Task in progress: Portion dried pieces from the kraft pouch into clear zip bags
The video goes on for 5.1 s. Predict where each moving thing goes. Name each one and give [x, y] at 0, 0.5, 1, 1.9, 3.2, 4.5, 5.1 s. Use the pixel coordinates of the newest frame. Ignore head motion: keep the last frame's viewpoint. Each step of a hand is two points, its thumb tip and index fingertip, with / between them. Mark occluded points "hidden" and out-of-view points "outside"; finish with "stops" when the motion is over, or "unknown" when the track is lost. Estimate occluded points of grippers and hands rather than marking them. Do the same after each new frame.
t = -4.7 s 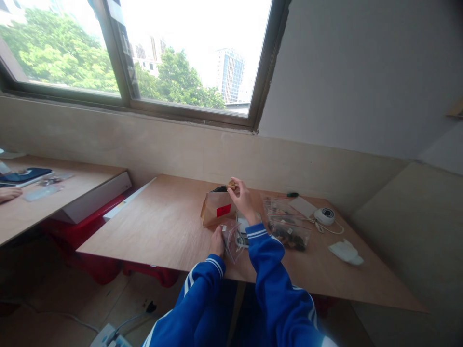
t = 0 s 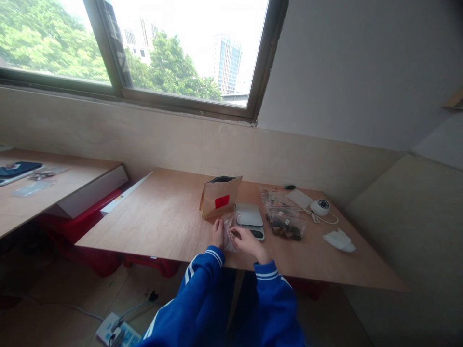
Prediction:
clear zip bag: [229, 235] [232, 233] [234, 232] [231, 235] [242, 230] [242, 231] [214, 235]
dark dried piece: [234, 232] [234, 178] [227, 180] hidden hidden hidden hidden
left hand: [223, 220]/[224, 225] [221, 219]/[223, 220] [221, 220]/[223, 220] [220, 219]/[224, 219] [233, 241]/[236, 234] [227, 235]/[227, 236] [211, 236]/[209, 240]
right hand: [233, 235]/[227, 234] [238, 183]/[233, 177] [228, 182]/[223, 177] [239, 228]/[245, 223] [261, 228]/[258, 224] [231, 238]/[231, 237] [247, 195]/[246, 195]

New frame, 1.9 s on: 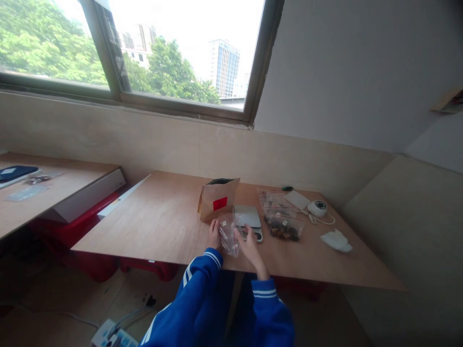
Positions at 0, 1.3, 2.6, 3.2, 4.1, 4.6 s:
clear zip bag: [229, 236] [239, 230] [239, 231] [213, 236] [219, 231] [232, 228]
left hand: [218, 220]/[222, 221] [231, 242]/[234, 236] [225, 236]/[225, 238] [209, 238]/[208, 242] [212, 238]/[211, 241] [214, 239]/[214, 239]
right hand: [237, 230]/[243, 224] [259, 229]/[256, 225] [229, 239]/[229, 238] [245, 196]/[244, 196] [233, 221]/[231, 220] [243, 218]/[238, 221]

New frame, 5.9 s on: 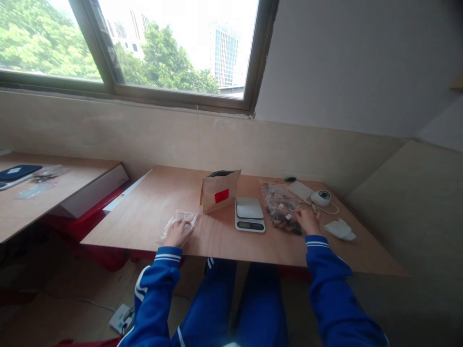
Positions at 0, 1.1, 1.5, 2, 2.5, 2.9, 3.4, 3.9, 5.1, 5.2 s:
clear zip bag of dried pieces: [287, 218] [233, 238] [232, 233] [251, 222] [235, 231] [227, 223] stops
dark dried stick: hidden hidden hidden hidden hidden hidden hidden hidden [236, 201] [239, 189]
left hand: [189, 225]/[188, 220] [236, 226]/[236, 238] [238, 226]/[237, 237] [228, 225]/[233, 236] [224, 218]/[232, 220] [217, 213]/[222, 212] [219, 215]/[223, 215] [219, 215]/[224, 216] [216, 213]/[220, 214] [215, 213]/[221, 214]
right hand: [298, 213]/[296, 214] [233, 231]/[236, 238] [239, 227]/[242, 235] [274, 216]/[275, 223] [246, 222]/[246, 217] [235, 216]/[230, 215] [224, 215]/[223, 208] [222, 221]/[225, 214] [237, 203]/[237, 198] [241, 189]/[241, 184]

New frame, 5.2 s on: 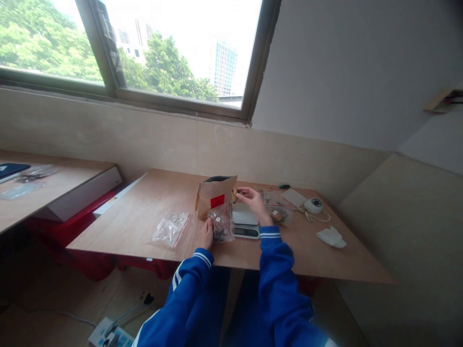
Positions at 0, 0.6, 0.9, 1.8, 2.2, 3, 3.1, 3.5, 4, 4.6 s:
dark dried stick: [235, 195] [224, 169] [222, 169] hidden hidden hidden hidden hidden hidden hidden
right hand: [237, 195]/[237, 190] [222, 172]/[223, 167] [222, 173]/[221, 168] [234, 191]/[230, 191] [223, 222]/[223, 222] [216, 238]/[217, 228] [218, 240]/[217, 229] [219, 245]/[216, 230] [218, 239]/[217, 234] [227, 230]/[227, 228]

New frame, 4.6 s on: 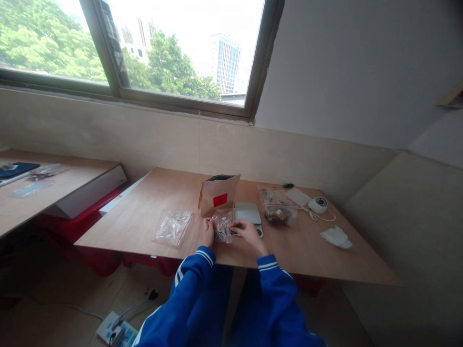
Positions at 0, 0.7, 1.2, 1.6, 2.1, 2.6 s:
brown and tan dried piece: [233, 228] [233, 202] [226, 173] [223, 178] [227, 179] [226, 178]
right hand: [230, 229]/[230, 226] [236, 200]/[236, 196] [227, 172]/[228, 170] [227, 176]/[226, 176] [227, 178]/[222, 177] [224, 175]/[223, 184]

